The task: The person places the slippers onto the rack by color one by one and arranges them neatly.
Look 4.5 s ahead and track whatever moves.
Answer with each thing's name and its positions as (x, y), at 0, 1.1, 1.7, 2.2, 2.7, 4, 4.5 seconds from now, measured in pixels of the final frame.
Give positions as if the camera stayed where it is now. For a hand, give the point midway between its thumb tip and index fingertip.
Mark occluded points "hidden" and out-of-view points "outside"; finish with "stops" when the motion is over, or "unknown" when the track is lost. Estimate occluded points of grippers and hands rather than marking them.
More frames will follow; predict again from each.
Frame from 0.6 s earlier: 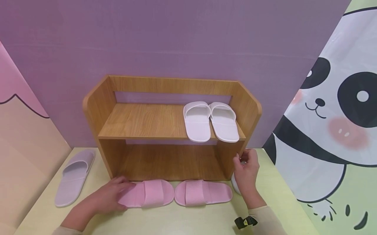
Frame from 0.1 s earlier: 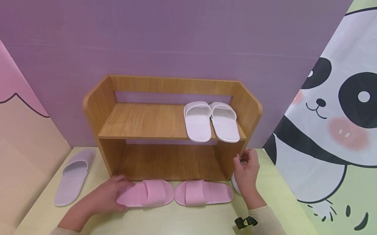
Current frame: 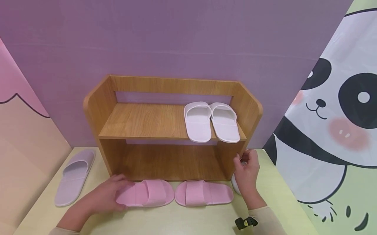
pink slipper: (145, 194) (148, 175) (146, 163) (144, 149) (139, 129) (132, 117) (133, 117)
left hand: (140, 193) (140, 178) (138, 171) (137, 158) (135, 144) (134, 130) (137, 128)

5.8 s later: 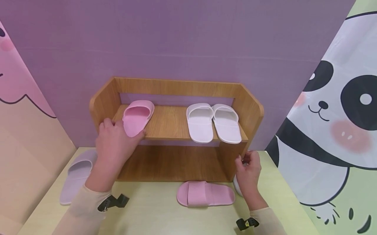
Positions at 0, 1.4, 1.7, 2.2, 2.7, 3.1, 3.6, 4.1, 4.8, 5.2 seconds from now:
left hand: (142, 129) (115, 139) (120, 146) (122, 152) (122, 156) stops
right hand: (247, 154) (247, 154) (247, 154) (247, 154) (247, 154) (246, 153) (244, 164) (222, 188) (219, 195) (220, 196)

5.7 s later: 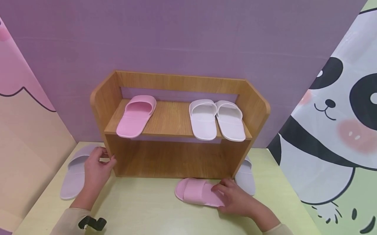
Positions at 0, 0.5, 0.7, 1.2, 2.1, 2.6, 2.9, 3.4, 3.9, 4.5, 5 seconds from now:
pink slipper: (203, 193) (197, 190) (194, 188) (185, 184) (186, 150) (185, 130) (181, 123) (177, 118) (174, 116) (170, 117) (169, 118)
right hand: (220, 198) (216, 196) (214, 194) (207, 191) (208, 164) (201, 147) (196, 143) (189, 134) (182, 125) (178, 123) (174, 126)

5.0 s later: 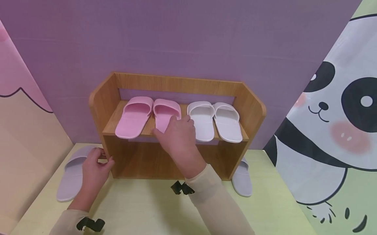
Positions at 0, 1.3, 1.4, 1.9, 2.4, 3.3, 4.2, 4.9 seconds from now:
right hand: (172, 127) (168, 129) (168, 129) (179, 139) (190, 161) (221, 183) (243, 181) (240, 177)

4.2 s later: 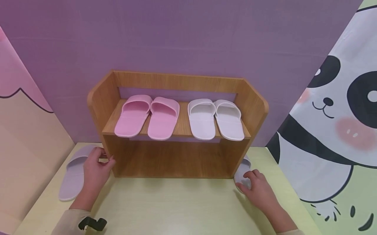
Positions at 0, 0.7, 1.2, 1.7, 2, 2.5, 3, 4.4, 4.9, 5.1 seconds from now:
light gray slipper: (243, 174) (243, 174) (243, 174) (243, 173) (244, 172) (245, 171) (247, 167) (263, 145) (271, 138) (274, 137)
right hand: (245, 179) (242, 176) (242, 176) (244, 176) (244, 176) (245, 176) (248, 173) (260, 158) (264, 155) (265, 156)

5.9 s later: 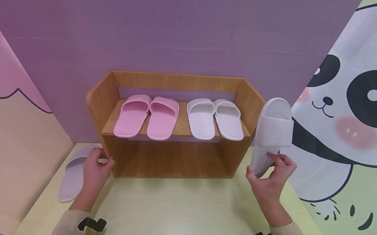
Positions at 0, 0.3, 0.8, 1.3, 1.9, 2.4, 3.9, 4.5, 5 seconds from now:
light gray slipper: (273, 136) (264, 137) (238, 142) (211, 151) (192, 166) (182, 174) (186, 168) (193, 161) (194, 158)
right hand: (265, 158) (258, 160) (241, 165) (225, 173) (211, 186) (205, 192) (204, 181) (205, 173) (204, 169)

